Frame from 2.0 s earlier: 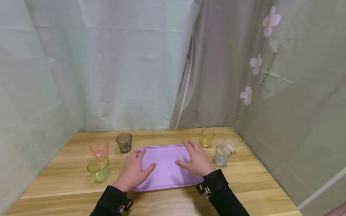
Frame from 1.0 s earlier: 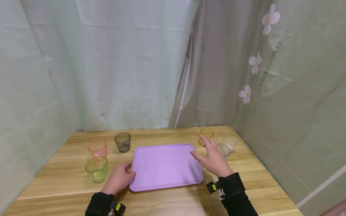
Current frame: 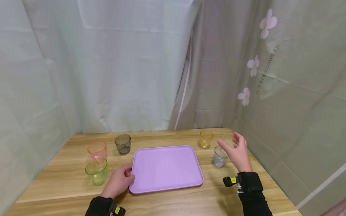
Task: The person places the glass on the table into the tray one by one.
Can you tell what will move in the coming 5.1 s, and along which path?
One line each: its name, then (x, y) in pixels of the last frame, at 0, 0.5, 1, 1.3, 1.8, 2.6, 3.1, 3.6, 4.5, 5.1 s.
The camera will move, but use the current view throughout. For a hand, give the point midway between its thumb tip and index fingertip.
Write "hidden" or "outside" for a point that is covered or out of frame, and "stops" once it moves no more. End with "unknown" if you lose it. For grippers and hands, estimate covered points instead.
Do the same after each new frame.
blue-tinted glass: (221, 157) (221, 157) (221, 157) (220, 156) (220, 156) (220, 155) (220, 155) (219, 154) (217, 149) (214, 145)
right hand: (222, 137) (222, 145) (218, 150) (216, 152) (215, 155) (215, 156) (215, 156) (215, 154) (212, 148) (211, 145)

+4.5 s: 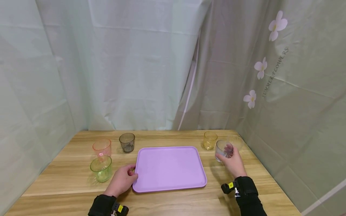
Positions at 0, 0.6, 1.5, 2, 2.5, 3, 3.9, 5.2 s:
blue-tinted glass: (223, 151) (221, 148) (217, 143) (214, 142) (208, 141) (202, 142) (196, 141) (189, 141)
right hand: (217, 150) (215, 146) (211, 141) (207, 141) (201, 141) (196, 142) (189, 141) (182, 140)

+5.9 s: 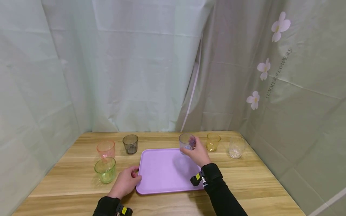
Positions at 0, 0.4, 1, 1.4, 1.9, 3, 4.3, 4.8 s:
blue-tinted glass: (187, 144) (183, 144) (179, 145) (176, 145) (172, 145) (160, 150) (153, 152) (153, 153)
right hand: (179, 143) (176, 144) (172, 144) (169, 144) (165, 144) (153, 150) (147, 153) (151, 149)

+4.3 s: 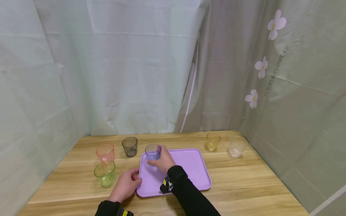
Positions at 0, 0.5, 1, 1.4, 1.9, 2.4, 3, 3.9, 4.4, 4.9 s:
right hand: (147, 155) (150, 151) (153, 149) (156, 148) (161, 146) (167, 146) (175, 144) (192, 139) (201, 138) (210, 135)

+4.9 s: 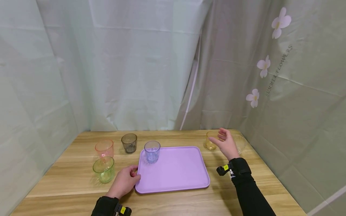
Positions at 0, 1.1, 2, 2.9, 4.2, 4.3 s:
right hand: (210, 133) (231, 128) (238, 136) (233, 142) stops

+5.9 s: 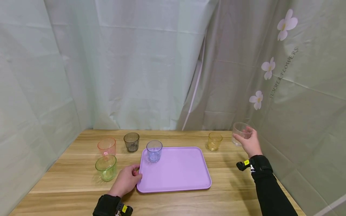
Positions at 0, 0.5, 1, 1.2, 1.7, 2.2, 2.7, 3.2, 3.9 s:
clear colorless glass: (240, 134) (236, 131) (233, 130) (232, 129) (227, 129) (224, 128) (221, 127) (217, 127) (212, 127)
right hand: (236, 131) (232, 127) (229, 126) (227, 126) (222, 126) (219, 125) (216, 125) unknown

